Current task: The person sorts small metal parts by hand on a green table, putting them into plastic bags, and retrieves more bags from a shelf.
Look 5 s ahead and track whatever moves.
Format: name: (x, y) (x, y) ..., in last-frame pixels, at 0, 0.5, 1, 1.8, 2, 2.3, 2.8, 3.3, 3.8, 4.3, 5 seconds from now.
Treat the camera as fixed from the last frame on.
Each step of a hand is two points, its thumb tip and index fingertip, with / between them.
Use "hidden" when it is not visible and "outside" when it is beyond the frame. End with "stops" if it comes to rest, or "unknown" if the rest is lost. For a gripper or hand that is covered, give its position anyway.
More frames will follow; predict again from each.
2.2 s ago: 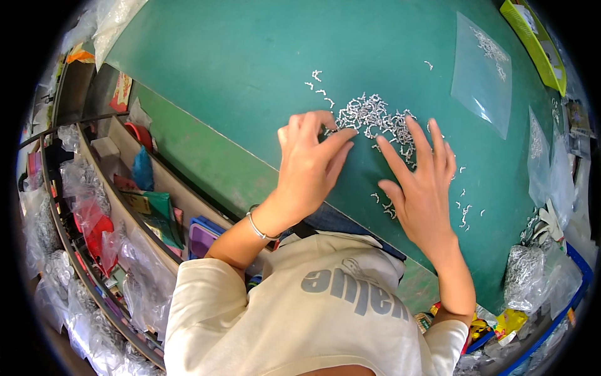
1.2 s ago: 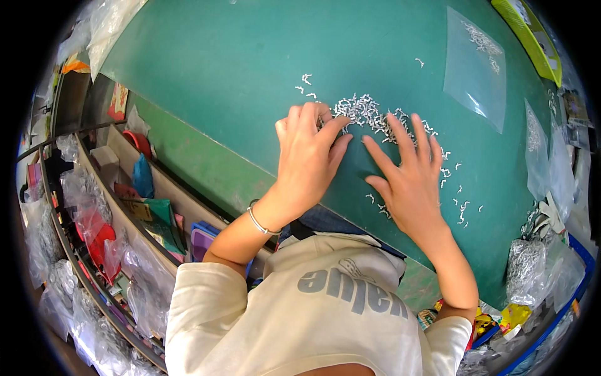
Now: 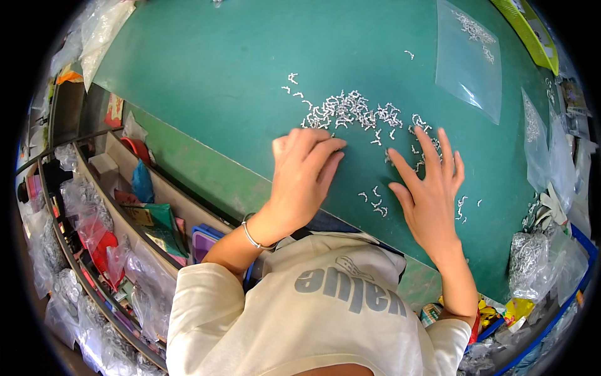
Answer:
left hand: (336, 156)/(342, 143) (335, 158)/(342, 143) (347, 179)/(356, 168) (349, 182)/(359, 169) (356, 192)/(368, 182) (354, 192)/(364, 180) (362, 191)/(371, 185) (378, 168)/(388, 154) (373, 171)/(390, 148) (381, 187)/(395, 161) (369, 170)/(384, 147)
right hand: (396, 182)/(395, 152) (407, 191)/(403, 167) (391, 216)/(393, 191) (399, 216)/(397, 199) (398, 209)/(396, 190) (405, 197)/(404, 175) (392, 222)/(394, 197) (400, 200)/(403, 171) (409, 176)/(419, 141) (407, 175)/(416, 133) (411, 201)/(424, 159)

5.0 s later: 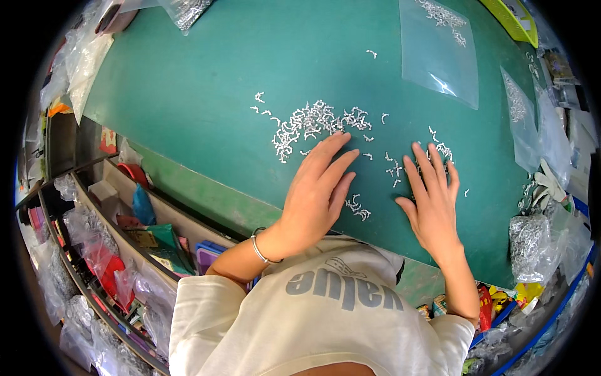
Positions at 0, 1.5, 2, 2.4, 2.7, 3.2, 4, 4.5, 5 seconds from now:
pile of small curved metal parts: (317, 120) (318, 119) (319, 118) (319, 117) (319, 117) (316, 116) (320, 116) (332, 122) (338, 124)
left hand: (346, 175)/(358, 151) (373, 168)/(401, 143) (335, 180)/(370, 151) (338, 174)/(375, 143) (336, 194)/(370, 178) (342, 219)/(364, 208) (325, 149)/(335, 113) (335, 163)/(360, 137) (342, 163)/(365, 142)
right hand: (396, 200)/(404, 157) (415, 189)/(420, 161) (391, 191)/(398, 160) (369, 208)/(369, 175) (382, 216)/(387, 178) (392, 216)/(411, 175) (407, 234)/(436, 196) (445, 214)/(472, 190) (445, 214)/(466, 194)

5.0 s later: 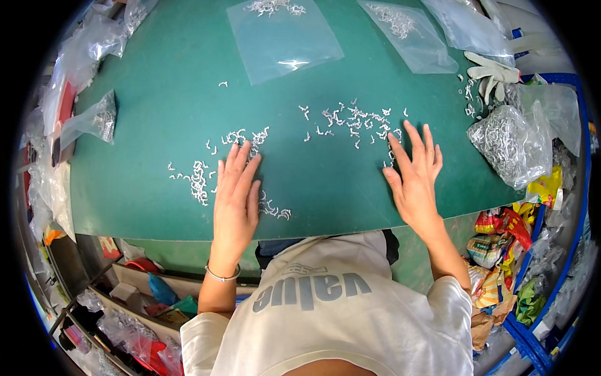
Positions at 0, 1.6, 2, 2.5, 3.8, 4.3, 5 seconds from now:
pile of small curved metal parts: (227, 156) (237, 158) stops
left hand: (251, 183)/(258, 156) (248, 193)/(249, 165) (255, 190)/(253, 164) (256, 194)/(262, 173) (258, 186)/(254, 182) (238, 182)/(234, 174) (247, 181)/(250, 163)
right hand: (383, 169)/(393, 137) (287, 175)/(268, 139) (294, 178)/(274, 152) (295, 173)/(279, 151) (292, 185)/(273, 169) (304, 225)/(277, 192) (303, 169)/(280, 140)

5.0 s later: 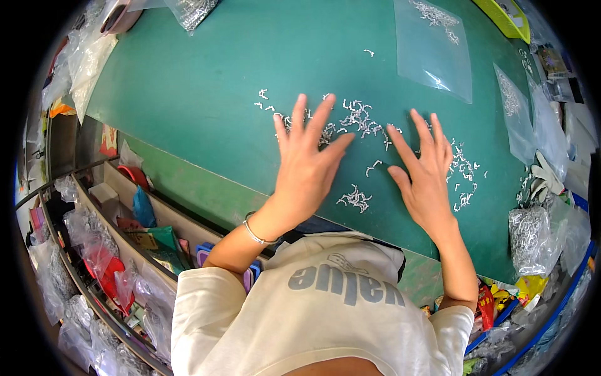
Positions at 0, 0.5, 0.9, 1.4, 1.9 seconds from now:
pile of small curved metal parts: (336, 123) (335, 122) (332, 123) (320, 124) (321, 126)
left hand: (334, 153)/(350, 138) (354, 158)/(360, 146) (343, 151)/(343, 145) (331, 185)/(336, 174) (338, 197)/(349, 183)
right hand: (389, 171)/(387, 135) (383, 158)/(382, 131) (394, 156)/(394, 133) (362, 211)/(356, 180) (374, 211)/(368, 175)

